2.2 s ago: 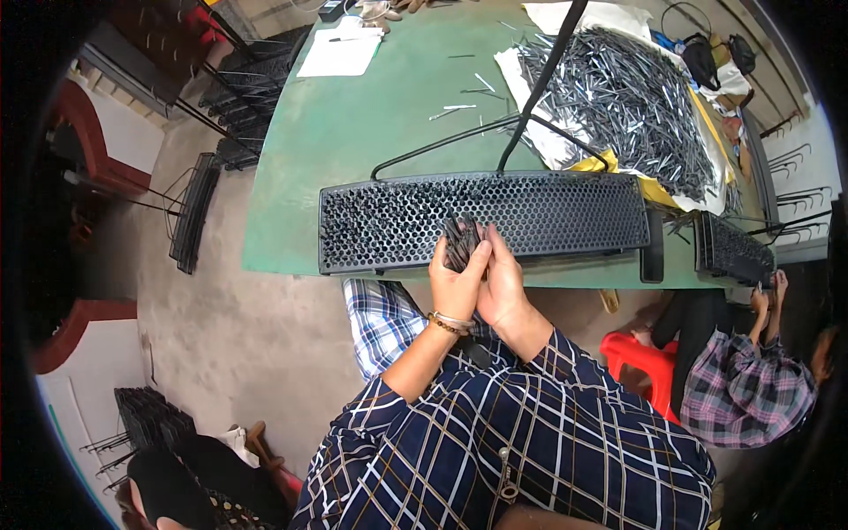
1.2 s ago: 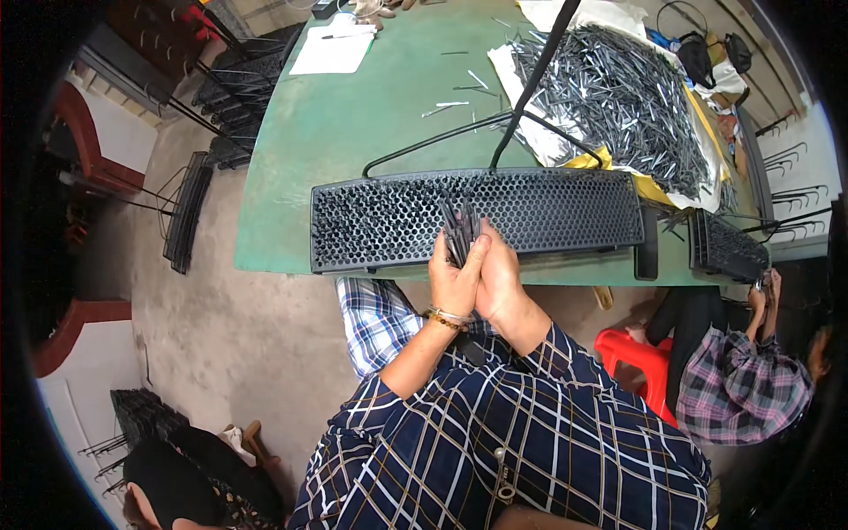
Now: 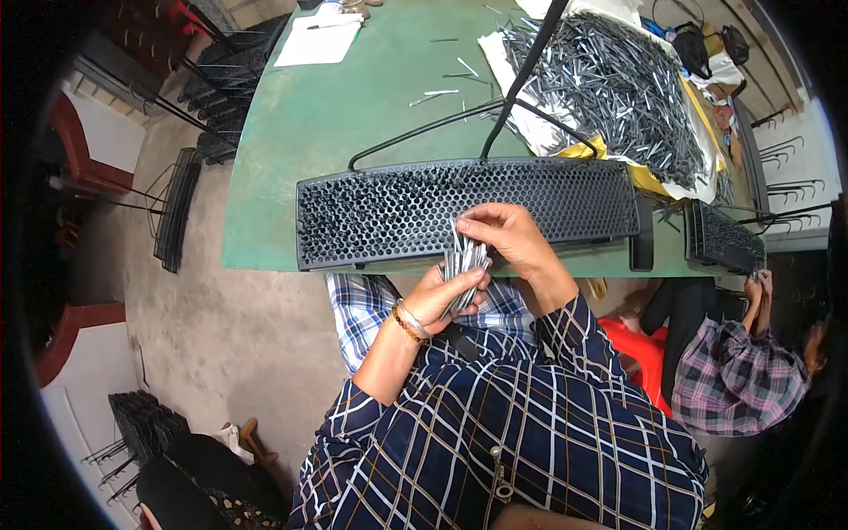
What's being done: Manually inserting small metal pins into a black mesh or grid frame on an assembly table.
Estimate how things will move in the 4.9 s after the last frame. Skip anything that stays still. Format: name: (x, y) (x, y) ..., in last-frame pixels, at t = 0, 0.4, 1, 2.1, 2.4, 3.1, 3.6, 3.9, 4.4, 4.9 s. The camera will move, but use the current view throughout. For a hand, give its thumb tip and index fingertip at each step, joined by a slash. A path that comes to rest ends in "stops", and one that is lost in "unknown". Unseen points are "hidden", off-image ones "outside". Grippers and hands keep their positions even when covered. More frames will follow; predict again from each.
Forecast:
right hand: (463, 223)/(459, 221) (498, 164)/(499, 156) (484, 166)/(488, 157) (510, 159)/(507, 161) (499, 163)/(499, 158) (504, 166)/(505, 158) (505, 168)/(506, 161) (503, 171)/(504, 163) (497, 179)/(499, 170) (492, 172)/(493, 161)

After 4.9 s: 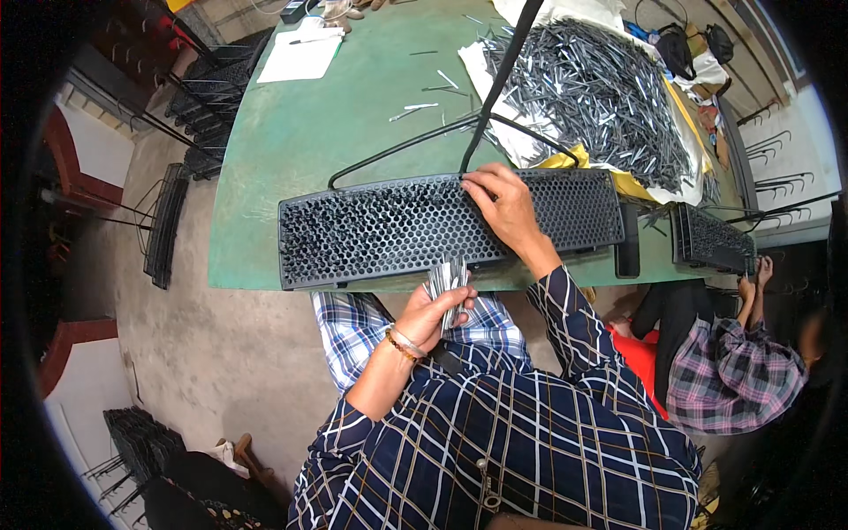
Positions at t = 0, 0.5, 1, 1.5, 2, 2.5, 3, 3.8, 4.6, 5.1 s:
bundle of thin metal pins: (448, 281) (445, 278) (438, 274) (438, 278) (429, 274) (425, 270) (421, 266) (433, 272) stops
left hand: (464, 292)/(469, 278) (461, 288)/(466, 277) (458, 282)/(462, 272) (459, 284)/(461, 276) (451, 280)/(454, 271) (452, 272)/(448, 267) (450, 265)/(445, 267) (461, 278)/(455, 272) stops
right hand: (472, 187)/(473, 175) (469, 195)/(470, 185) (456, 256)/(458, 257) (473, 187)/(471, 181) (475, 184)/(469, 180) (462, 236)/(456, 236) (464, 237)/(458, 236) (472, 186)/(469, 180) (463, 198)/(463, 190) (465, 199)/(465, 190)

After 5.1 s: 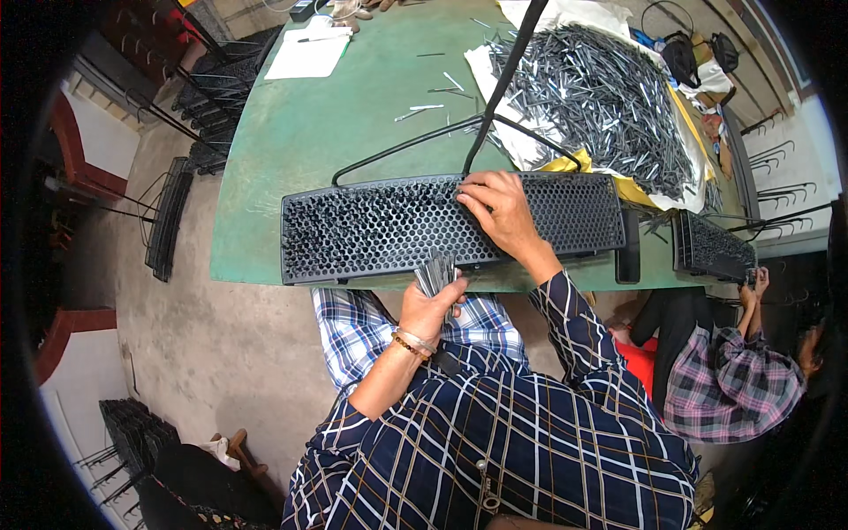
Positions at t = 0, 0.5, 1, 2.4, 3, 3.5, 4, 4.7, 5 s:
bundle of thin metal pins: (436, 276) (437, 278) (445, 281) (445, 280) (446, 282) (439, 274) (453, 281) (456, 279) (452, 272)
left hand: (464, 283)/(460, 276) (464, 283)/(463, 276) (467, 286)/(470, 280) (465, 287)/(469, 279) (467, 289)/(469, 283) (462, 276)/(466, 269) (472, 288)/(474, 281) (474, 288)/(478, 279) (472, 281)/(474, 273)
right hand: (466, 200)/(466, 191) (476, 191)/(474, 186) (471, 195)/(473, 185) (468, 190)/(470, 184) (474, 199)/(471, 191) (466, 262)/(463, 264) (497, 171)/(496, 165) (481, 189)/(483, 180) (480, 217)/(481, 217)

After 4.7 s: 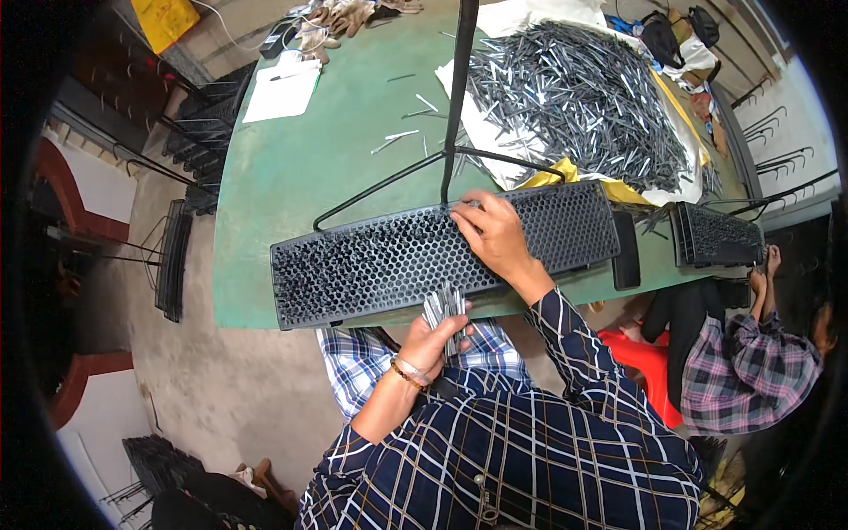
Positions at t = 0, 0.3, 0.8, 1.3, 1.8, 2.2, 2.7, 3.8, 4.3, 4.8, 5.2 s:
bundle of thin metal pins: (445, 310) (440, 305) (442, 300) (441, 299) (440, 303) (441, 304) (432, 296) (437, 302) (432, 298) (446, 301) (449, 303)
left hand: (464, 318)/(468, 307) (460, 312)/(462, 303) (462, 302)/(464, 294) (462, 300)/(466, 296) (465, 307)/(467, 303) (467, 309)/(467, 305) (456, 293)/(459, 287) (464, 304)/(462, 297) (461, 300)/(459, 292) (474, 308)/(474, 298) (473, 309)/(474, 300)
right hand: (460, 218)/(461, 208) (461, 248)/(463, 246) (463, 277)/(458, 275) (484, 216)/(480, 213) (483, 197)/(481, 190) (481, 202)/(478, 194) (469, 258)/(462, 258) (467, 206)/(466, 194) (459, 255)/(459, 248) (482, 202)/(478, 193) (478, 200)/(475, 193)

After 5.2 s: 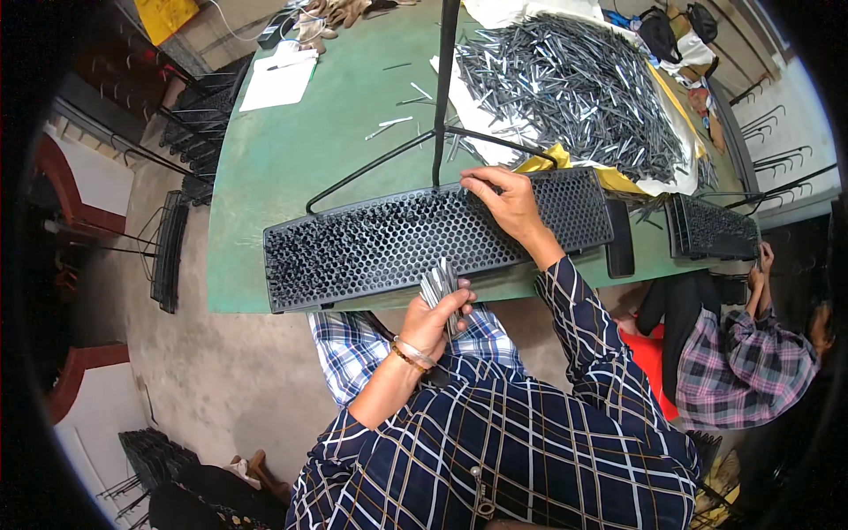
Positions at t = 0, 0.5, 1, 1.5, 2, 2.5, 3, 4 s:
bundle of thin metal pins: (440, 286) (443, 289) (443, 290) (440, 283) (440, 282) (440, 284) (427, 271) (443, 278)
left hand: (464, 292)/(466, 284) (464, 298)/(469, 290) (466, 300)/(470, 291) (459, 287)/(466, 274) (461, 287)/(466, 282) (464, 293)/(466, 286) (450, 272)/(455, 268) (461, 284)/(466, 279)
right hand: (470, 183)/(468, 176) (467, 192)/(465, 179) (472, 191)/(460, 176) (457, 265)/(452, 265) (499, 183)/(493, 178) (493, 176)/(489, 169) (489, 200)/(477, 196) (502, 175)/(498, 165)

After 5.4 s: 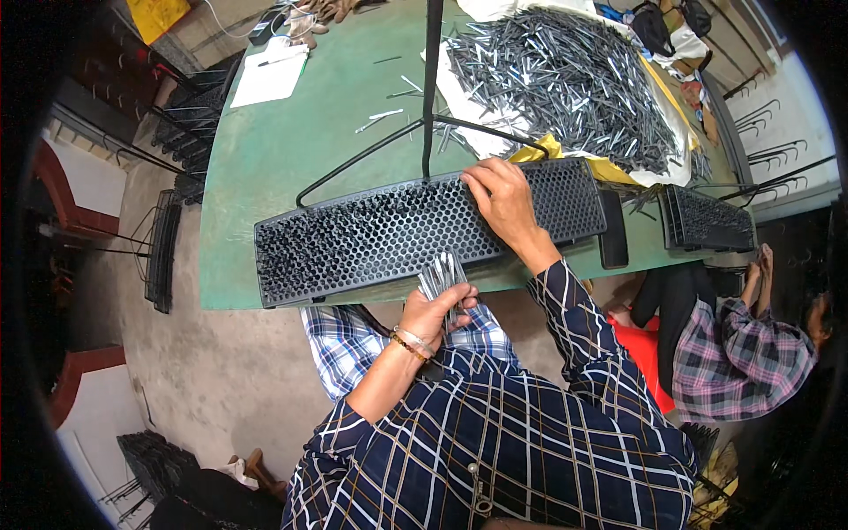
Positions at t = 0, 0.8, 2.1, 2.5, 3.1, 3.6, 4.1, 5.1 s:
bundle of thin metal pins: (443, 280) (440, 273) (423, 268) (423, 270) (426, 273) (427, 273) (433, 277) (425, 272)
left hand: (464, 287)/(469, 288) (463, 283)/(462, 283) (445, 270)/(449, 269) (450, 275)/(453, 274) (453, 276)/(456, 275) (454, 279)/(457, 277) (453, 280)/(459, 274) (445, 277)/(449, 275)
right hand: (471, 180)/(472, 174) (472, 183)/(474, 177) (465, 193)/(466, 175) (462, 185)/(465, 173) (459, 191)/(461, 183) (459, 190)/(459, 178) stops

